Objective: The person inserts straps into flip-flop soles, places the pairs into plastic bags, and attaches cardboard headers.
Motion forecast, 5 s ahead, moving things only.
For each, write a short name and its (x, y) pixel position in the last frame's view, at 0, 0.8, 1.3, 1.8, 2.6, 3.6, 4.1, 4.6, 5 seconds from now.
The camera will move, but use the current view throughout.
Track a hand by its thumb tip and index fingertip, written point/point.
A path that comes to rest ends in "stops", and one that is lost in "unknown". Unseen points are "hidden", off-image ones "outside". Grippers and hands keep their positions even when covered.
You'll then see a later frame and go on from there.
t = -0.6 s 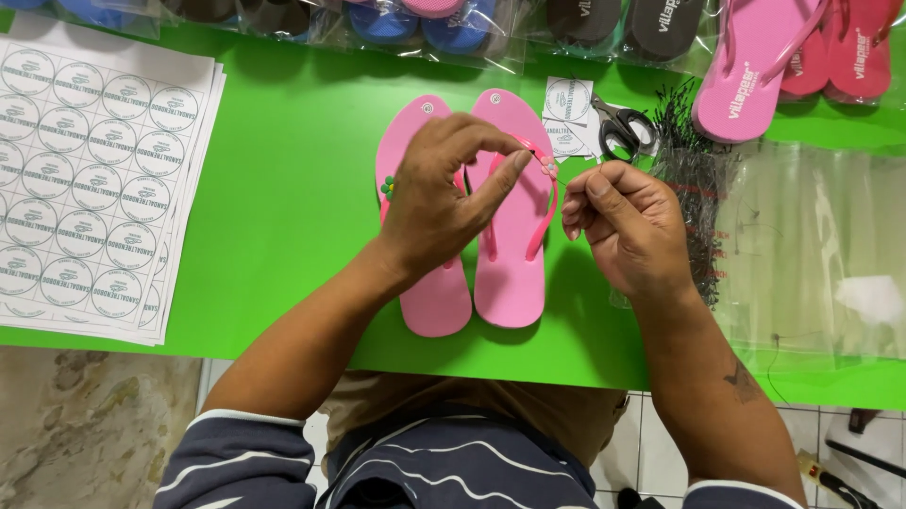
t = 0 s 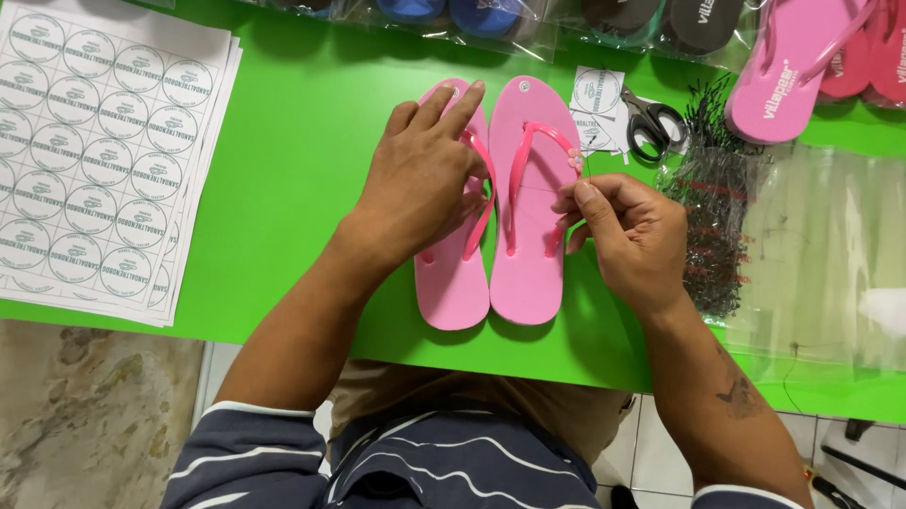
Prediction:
thin black loop fastener: (545, 189) (511, 183) (514, 177) (527, 153) (529, 152) (535, 160) stops
left hand: (481, 192)/(473, 195) (492, 188)/(480, 191) (491, 174)/(480, 178) (528, 156)/(515, 162) (519, 149)/(528, 150) (525, 161)/(534, 156) (537, 149)/(538, 155) stops
right hand: (584, 189)/(565, 196) (553, 185)/(534, 189) (569, 177)/(557, 169) (542, 154)/(562, 116) (542, 168)/(546, 165) (540, 168)/(545, 163) (543, 161)/(544, 159) stops

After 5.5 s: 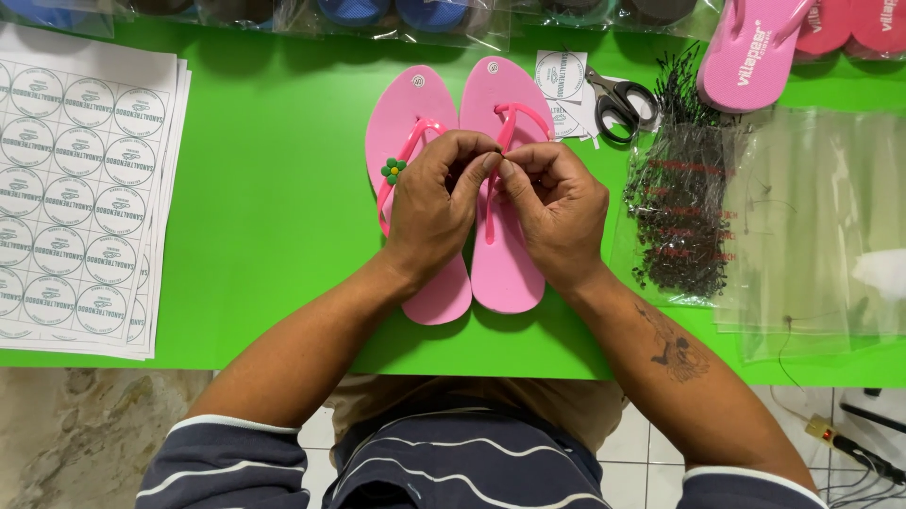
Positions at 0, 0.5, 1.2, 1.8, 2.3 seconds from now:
pair of pink flip-flops: (464, 189) (464, 189) (462, 195) (403, 34) hidden
thin black loop fastener: (500, 156) (498, 156) (495, 219) (453, 44) hidden
left hand: (489, 151)/(495, 155) (494, 155)/(498, 156) (495, 183)/(455, 106) (418, 21)/outside unknown
right hand: (506, 161)/(507, 155) (505, 162)/(506, 157) (524, 160)/(537, 141) (567, 171)/(585, 125) (541, 178)/(547, 149)

